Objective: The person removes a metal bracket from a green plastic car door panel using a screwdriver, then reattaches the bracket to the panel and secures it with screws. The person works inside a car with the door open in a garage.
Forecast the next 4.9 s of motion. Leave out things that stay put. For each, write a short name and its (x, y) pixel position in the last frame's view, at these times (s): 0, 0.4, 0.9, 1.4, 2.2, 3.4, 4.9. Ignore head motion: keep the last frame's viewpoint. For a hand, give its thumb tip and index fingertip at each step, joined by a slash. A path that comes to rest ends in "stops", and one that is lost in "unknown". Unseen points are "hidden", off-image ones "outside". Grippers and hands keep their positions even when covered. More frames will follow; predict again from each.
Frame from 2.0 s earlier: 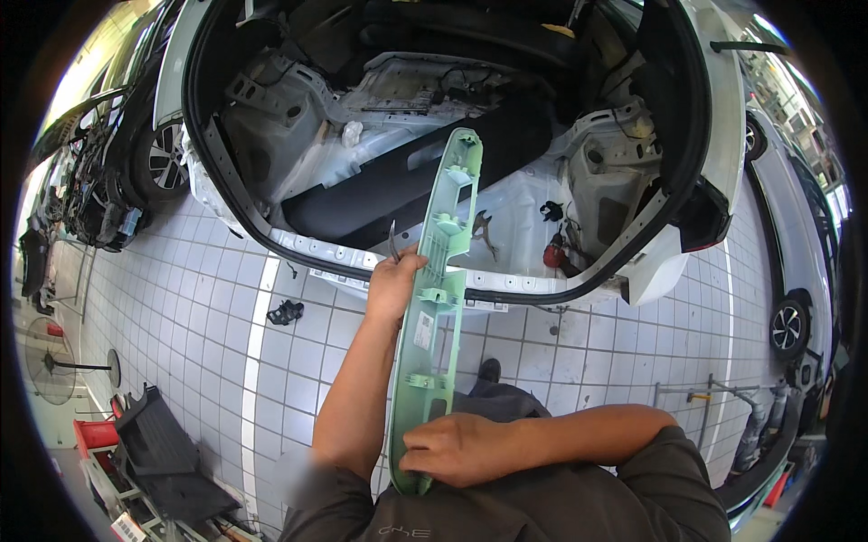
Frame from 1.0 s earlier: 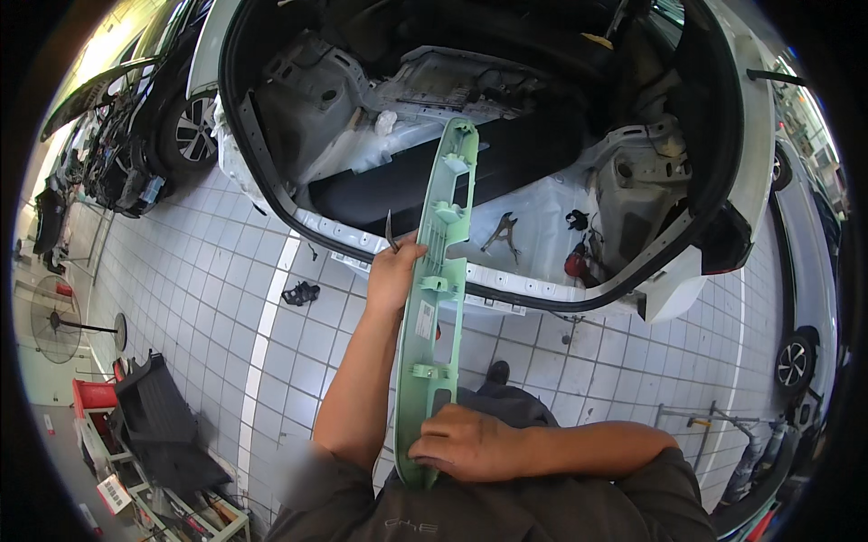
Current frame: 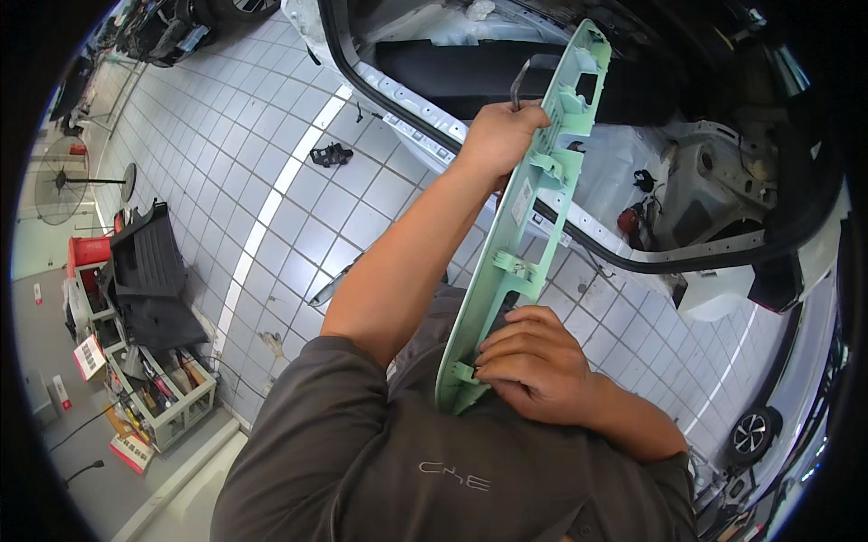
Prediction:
long green plastic trim panel: (547, 149) (541, 145) (540, 143) (545, 125) (534, 118) (543, 191) (516, 239)
orange-handled pry tool: (515, 100) (520, 96) (516, 94) (494, 93) (483, 82) (497, 146) hidden
left hand: (545, 118)/(553, 114) (548, 114)/(552, 114) (541, 116)/(548, 113) (530, 109)/(536, 99) (519, 102)/(526, 94) (523, 181)/(547, 178) (494, 232)/(510, 217)
right hand: (491, 373)/(488, 373) (500, 374)/(500, 378) (479, 392)/(480, 376) (470, 395)/(458, 381) (426, 381)/(448, 370) (622, 238)/(605, 248) (684, 240)/(686, 232)

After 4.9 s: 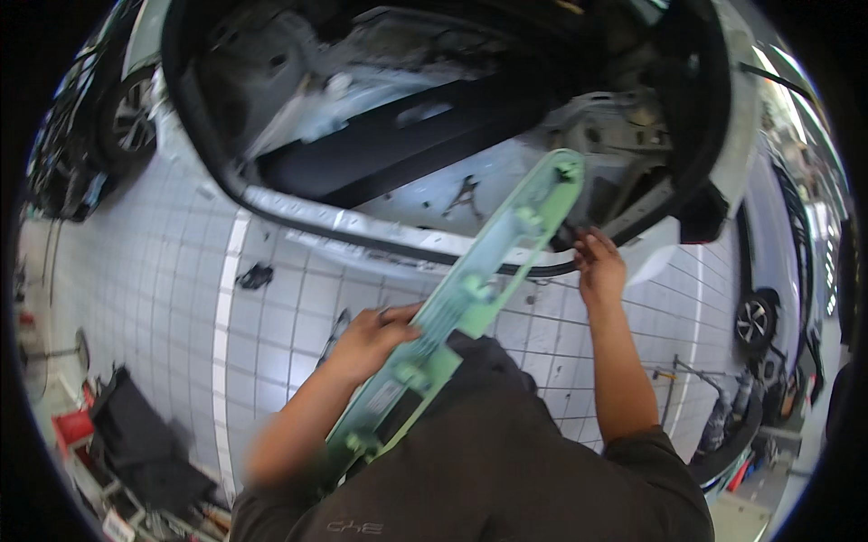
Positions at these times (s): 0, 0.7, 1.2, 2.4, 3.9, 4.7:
long green plastic trim panel: (437, 328) (417, 370) (430, 378) (427, 388) (400, 350) (431, 213)
orange-handled pry tool: hidden (348, 376) (351, 390) (357, 398) (344, 350) (466, 243)
left hand: (415, 334)/(425, 309) (390, 392)/(403, 359) (389, 403)/(408, 369) (396, 406)/(413, 373) (363, 364)/(388, 352) (420, 201)/(426, 211)
right hand: (592, 237)/(591, 226) (604, 199)/(589, 209) (592, 220)/(591, 212) (585, 238)/(590, 233) (534, 192)/(540, 182) (547, 219)/(549, 224)

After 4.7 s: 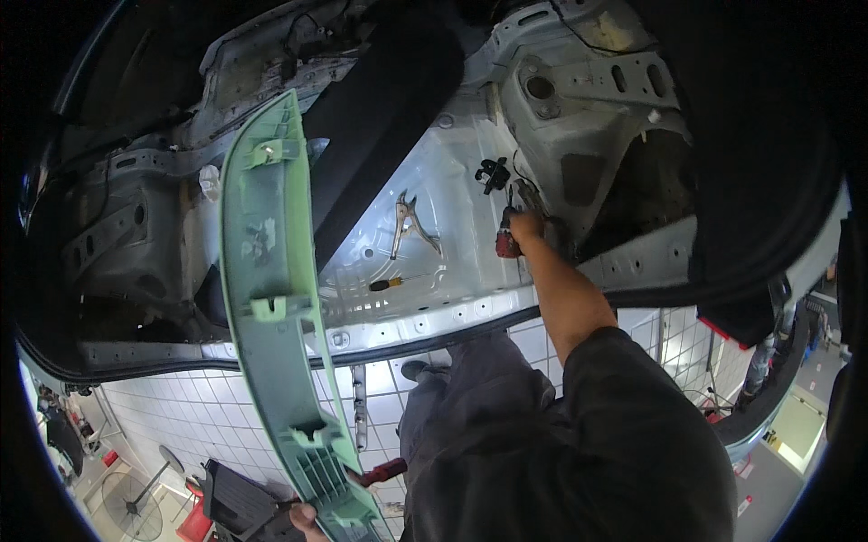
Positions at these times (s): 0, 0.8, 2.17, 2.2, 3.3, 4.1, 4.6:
long green plastic trim panel: (320, 472) (325, 446) (211, 347) (207, 349) (184, 370) (199, 380) (204, 372)
orange-handled pry tool: (366, 478) (373, 451) (288, 413) (287, 413) (267, 425) (275, 434) (281, 429)
gray bracket module with cable: (530, 201) (517, 200) (309, 541) (308, 540) (356, 525) (363, 513) outside
left hand: (300, 494)/(319, 449) (296, 477)/(319, 436) (189, 351)/(219, 332) (184, 351)/(212, 332) (162, 365)/(182, 359) (176, 374)/(194, 367) (176, 367)/(198, 350)
right hand: (513, 214)/(517, 217) (522, 204)/(528, 207) (334, 541)/outside (331, 540)/outside (347, 524)/(346, 517) (361, 519)/(353, 495) outside

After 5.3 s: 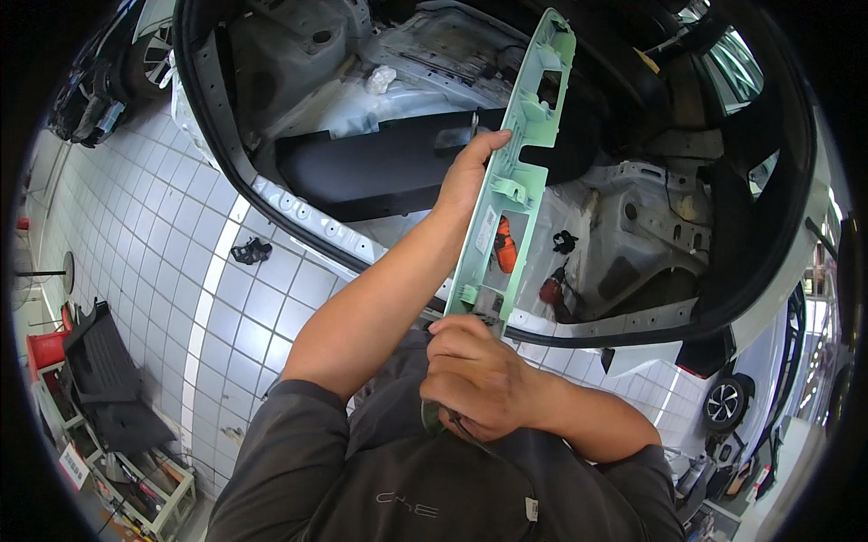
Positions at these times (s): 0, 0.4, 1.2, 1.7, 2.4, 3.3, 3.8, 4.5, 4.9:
long green plastic trim panel: (513, 157) (506, 155) (499, 148) (500, 154) (504, 159) (503, 163) (500, 149) (482, 142) (476, 142)
orange-handled pry tool: (505, 238) (502, 235) (501, 231) (500, 235) (504, 238) (499, 239) (495, 230) (481, 226) (479, 228)
gray bracket module with cable: (481, 314) (479, 307) (467, 347) (461, 353) (465, 356) (469, 361) (469, 349) (463, 345) (459, 345)
left hand: (505, 133)/(528, 146) (500, 134)/(524, 147) (490, 123)/(517, 135) (488, 127)/(517, 139) (493, 129)/(520, 145) (485, 134)/(515, 146) (489, 126)/(511, 141) (464, 120)/(495, 131) (463, 119)/(493, 132)
right hand: (445, 403)/(434, 390) (449, 399)/(426, 379) (456, 363)/(468, 307) (464, 357)/(465, 315) (457, 361)/(468, 296) (482, 343)/(492, 304) (469, 360)/(477, 306) (458, 350)/(447, 323) (454, 354)/(446, 323)

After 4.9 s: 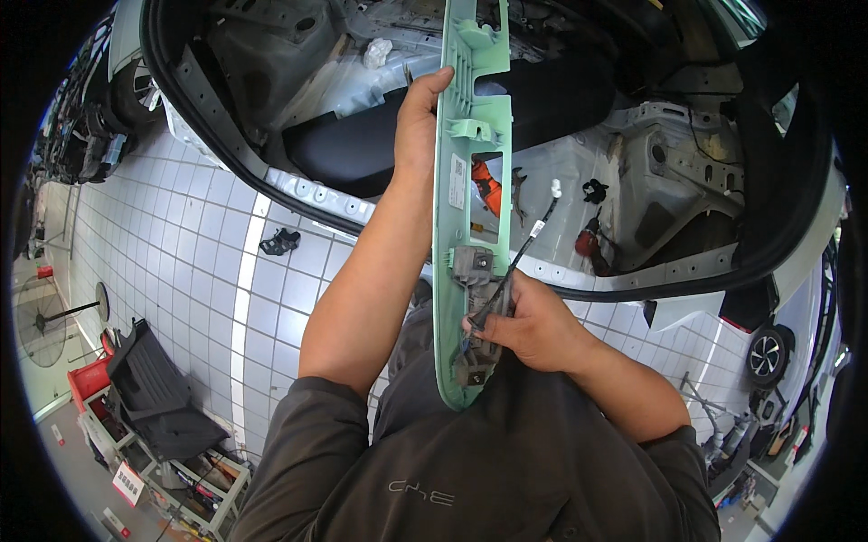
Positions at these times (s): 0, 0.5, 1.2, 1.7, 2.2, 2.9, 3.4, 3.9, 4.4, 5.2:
long green plastic trim panel: (462, 89) (471, 41) (457, 63) (511, 67) (522, 52) (505, 36) (446, 38) (357, 45) (256, 19) (398, 29)
orange-handled pry tool: (484, 182) (436, 137) (461, 342) (492, 350) (493, 305) (459, 252) (405, 271) (347, 262) (471, 234) (411, 229)
gray bracket module with cable: (479, 312) (500, 298) (535, 334) (556, 340) (549, 317) (525, 309) (484, 323) (460, 327) (468, 321) (500, 254)
left hand: (445, 69)/(482, 78) (473, 153)/(485, 153) (525, 336)/(524, 279) (549, 338)/(553, 293) (548, 302)/(549, 265) (524, 264)/(522, 228) (471, 279)/(473, 242) (422, 250)/(435, 224) (397, 236)/(425, 167) (471, 209)/(440, 177)
right hand: (473, 321)/(462, 288) (489, 309)/(486, 267) (525, 357)/(525, 291) (565, 338)/(552, 281) (560, 325)/(540, 279) (505, 364)/(493, 337) (478, 353)/(467, 322) (454, 365)/(470, 306) (468, 358)/(501, 311) (509, 276)/(513, 227)

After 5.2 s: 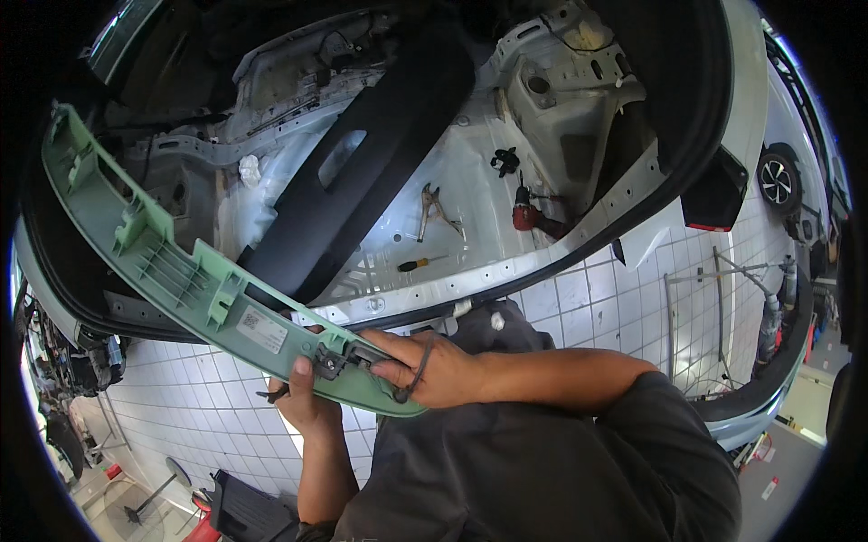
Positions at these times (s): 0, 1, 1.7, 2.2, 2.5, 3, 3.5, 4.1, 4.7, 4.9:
long green plastic trim panel: (172, 275) (205, 422) (384, 407) (372, 437) (354, 440) (327, 461) (326, 445) (341, 418) (334, 407) (328, 403)
orange-handled pry tool: (278, 393) (264, 426) hidden hidden hidden hidden hidden hidden (357, 464) (355, 456)
gray bracket module with cable: (361, 360) (316, 457) (345, 480) (364, 493) (375, 500) (361, 505) (354, 512) (347, 515) (354, 519) (355, 520)
small metal clip: hidden hidden hidden (393, 256) (294, 245) (271, 224) (303, 219) (360, 191) (294, 219) (278, 233)
left hand: (299, 362)/(290, 324) (236, 452)/(243, 429) (381, 425)/(399, 416) (376, 476)/(385, 453) (360, 481)/(371, 458) (350, 483)/(359, 456) (332, 461)/(354, 440) (326, 436)/(366, 413) (315, 423)/(358, 409) (307, 418)/(349, 399)
right hand: (380, 373)/(362, 329) (405, 286)/(405, 282) (361, 270)/(358, 266) (389, 260)/(390, 253) (299, 245)/(293, 236) (284, 240)/(282, 227) (312, 225)/(315, 212) (367, 205)/(368, 183) (391, 214)/(389, 183) (445, 255)/(444, 236)

